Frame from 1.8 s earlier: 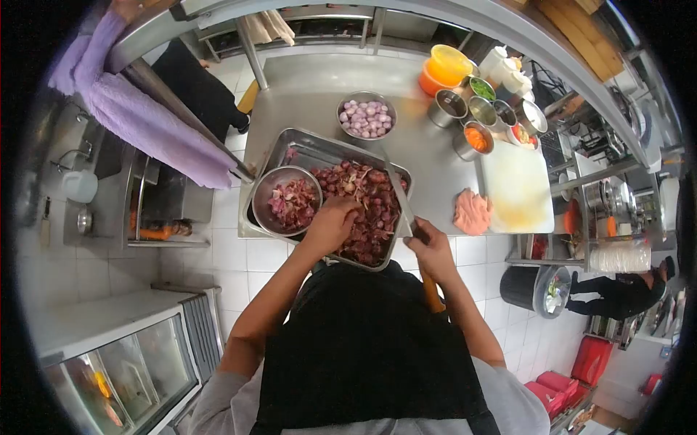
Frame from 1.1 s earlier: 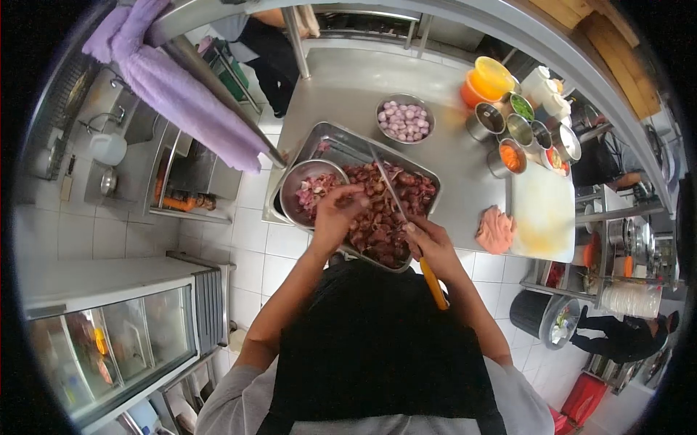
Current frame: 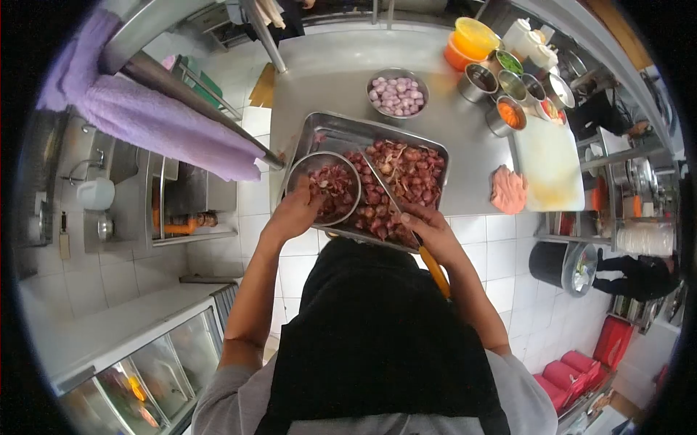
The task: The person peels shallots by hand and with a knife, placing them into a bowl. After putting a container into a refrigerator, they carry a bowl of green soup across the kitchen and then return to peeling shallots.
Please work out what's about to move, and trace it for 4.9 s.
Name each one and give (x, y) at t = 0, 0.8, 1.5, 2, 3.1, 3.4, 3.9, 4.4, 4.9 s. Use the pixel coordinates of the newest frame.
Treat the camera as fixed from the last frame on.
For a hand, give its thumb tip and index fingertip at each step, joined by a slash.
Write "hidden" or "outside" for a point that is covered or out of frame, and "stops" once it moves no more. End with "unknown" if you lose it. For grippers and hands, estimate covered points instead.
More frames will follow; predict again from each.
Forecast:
large knife with yellow handle: (402, 216) (378, 250) (313, 209) (300, 193) (321, 190) (329, 190) (328, 202) (315, 201) (320, 200)
left hand: (321, 192)/(312, 186) (319, 197)/(318, 170) (306, 184)/(319, 177) (304, 187)/(313, 174) (306, 188)/(321, 182) (299, 185)/(315, 179) (299, 176)/(315, 170) (309, 185)/(318, 173) (304, 185)/(315, 175)
right hand: (403, 219)/(396, 210) (374, 251)/(373, 244) (310, 227)/(329, 199) (294, 220)/(322, 189) (329, 196)/(327, 203) (335, 191)/(336, 200) (324, 204)/(338, 195) (313, 208)/(324, 185) (320, 211)/(323, 189)

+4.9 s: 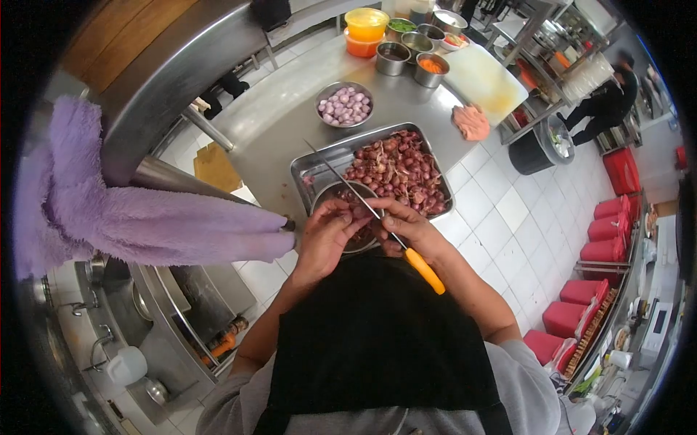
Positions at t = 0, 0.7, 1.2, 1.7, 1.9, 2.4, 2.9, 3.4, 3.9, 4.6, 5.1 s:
large knife with yellow handle: (375, 214) (356, 224) (349, 225) (358, 226) (358, 229) (358, 228) (368, 223) (365, 219) (355, 226) (351, 225) (367, 219)
small purple shallot: (358, 215) (348, 231) (351, 231) (353, 230) (353, 232) (354, 237) (357, 222) (335, 212) hidden hidden (354, 217)
left hand: (346, 216)/(349, 202) (343, 211)/(349, 206) (343, 214)/(346, 208) (351, 224)/(353, 218) (351, 228)/(352, 220) (346, 228)/(358, 221) (353, 227)/(354, 216) (328, 216)/(336, 207) (340, 215)/(348, 207) stops
right hand: (385, 221)/(367, 206) (367, 244)/(360, 205) (364, 244)/(359, 207) (370, 235)/(363, 217) (369, 239)/(363, 223) (374, 246)/(364, 224) (382, 229)/(368, 219) (377, 227)/(370, 207) (371, 248)/(365, 207) (369, 250)/(362, 213) (384, 231)/(366, 216)

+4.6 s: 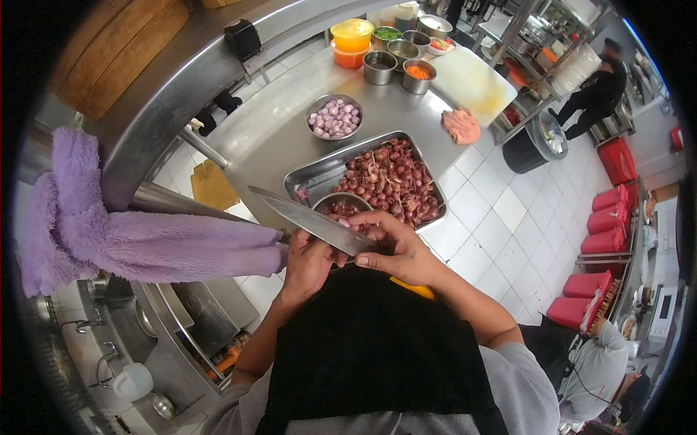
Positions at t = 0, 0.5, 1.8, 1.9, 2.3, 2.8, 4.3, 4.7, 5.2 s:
large knife with yellow handle: (342, 237) (357, 230) (378, 209) (378, 213) (378, 227) (410, 223) (351, 233) (363, 221) (373, 214)
small purple shallot: hidden (345, 228) (338, 224) (336, 224) (318, 210) (329, 115) hidden hidden hidden
small purple shallot: hidden hidden hidden hidden hidden hidden hidden (360, 228) (344, 221)
left hand: (332, 227)/(338, 219) (334, 229)/(342, 220) (332, 225)/(335, 214) (329, 227)/(333, 213) (321, 211)/(326, 203) (331, 118)/(328, 113) (348, 224)/(344, 207) (359, 238)/(355, 217) (335, 224)/(339, 210)
right hand: (361, 261)/(352, 224) (374, 241)/(357, 227) (392, 217)/(374, 206) (389, 220)/(373, 208) (383, 227)/(371, 217) (416, 218)/(406, 218) (367, 262)/(365, 214) (381, 236)/(377, 216) (384, 220)/(374, 216)

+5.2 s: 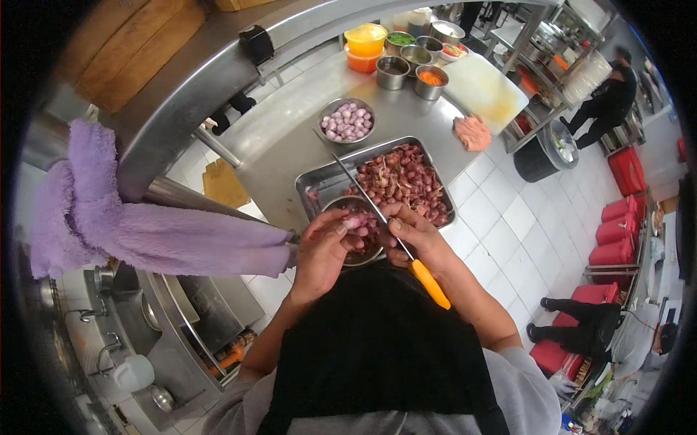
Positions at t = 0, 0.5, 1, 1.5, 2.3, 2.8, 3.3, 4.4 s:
large knife with yellow handle: (381, 217) (366, 235) (354, 244) (352, 241) (369, 232) (382, 221) (360, 236) (373, 219)
small purple shallot: (353, 223) (340, 231) hidden hidden (353, 230) (349, 227) (338, 235) (342, 225)
left hand: (344, 226)/(348, 212) (332, 227)/(341, 211) (341, 239)/(345, 218) (341, 238)/(343, 216) (344, 236)/(346, 215) (344, 232)/(347, 213) (338, 235)/(334, 215) (335, 231)/(337, 212)
right hand: (392, 224)/(382, 219) (380, 253)/(372, 220) (372, 269)/(366, 223) (372, 266)/(366, 232) (389, 248)/(370, 227) (395, 232)/(375, 216) (377, 253)/(363, 222) (388, 229)/(370, 213)

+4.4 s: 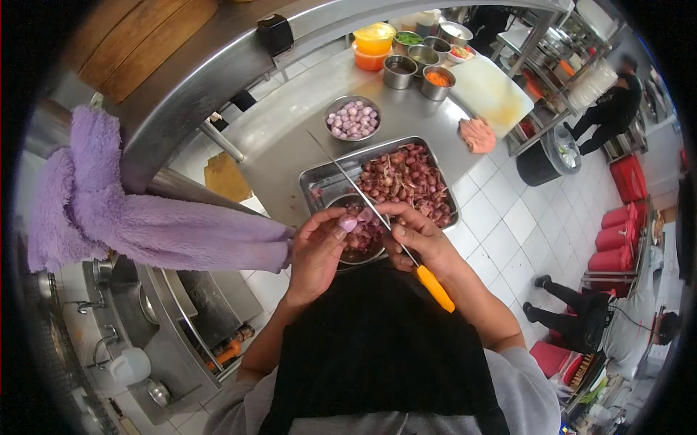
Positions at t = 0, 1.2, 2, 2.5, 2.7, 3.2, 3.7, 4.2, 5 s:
large knife with yellow handle: (380, 219) (387, 216) (445, 241) (467, 252) (470, 255) (473, 256) (471, 249) (471, 244) (389, 228)
small purple shallot: (347, 223) (339, 225) (339, 120) hidden hidden hidden hidden hidden hidden
left hand: (341, 229)/(343, 210) (333, 230)/(334, 212) (347, 124)/(343, 121) (401, 168)/(407, 163) (396, 165)/(402, 159) (421, 184)/(427, 174) (426, 212)/(430, 202) (420, 219)/(430, 210) (376, 220)/(383, 210)
right hand: (395, 229)/(377, 212) (393, 220)/(375, 206) (452, 239)/(440, 237) (476, 247)/(460, 241) (479, 252)/(463, 245) (480, 253)/(468, 246) (479, 245)/(466, 240) (478, 240)/(464, 235) (398, 250)/(398, 217)

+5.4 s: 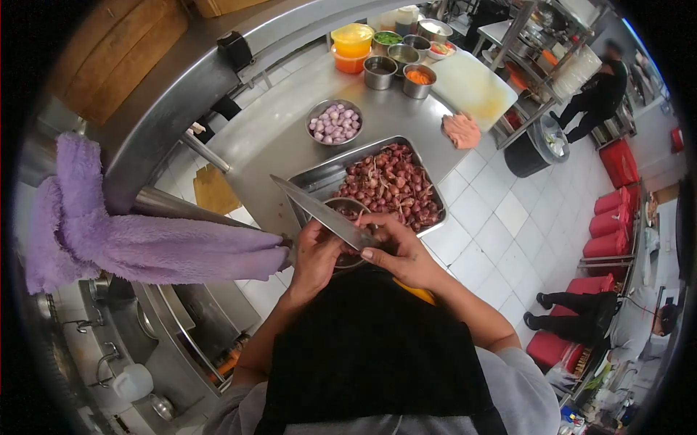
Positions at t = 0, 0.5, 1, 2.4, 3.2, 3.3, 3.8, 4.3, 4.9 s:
large knife with yellow handle: (353, 234) (359, 226) (359, 245) (339, 242) (356, 231) (361, 228) (348, 241) (339, 252) (349, 248)
small reddish shallot: hidden (346, 227) (316, 233) hidden (343, 237) (333, 236) (322, 240) (328, 243) (336, 247)
left hand: (343, 231)/(343, 216) (337, 232)/(338, 216) (315, 237)/(313, 224) (341, 244)/(337, 229) (337, 240)/(338, 224) (329, 240)/(330, 224) (315, 238)/(319, 224) (324, 247)/(325, 228) (334, 248)/(333, 229)
right hand: (365, 255)/(362, 223) (372, 234)/(363, 223) (366, 249)/(360, 240) (355, 261)/(354, 232) (370, 234)/(366, 233) (372, 231)/(369, 229) (362, 255)/(350, 228) (357, 273)/(346, 237) (365, 259)/(351, 241)

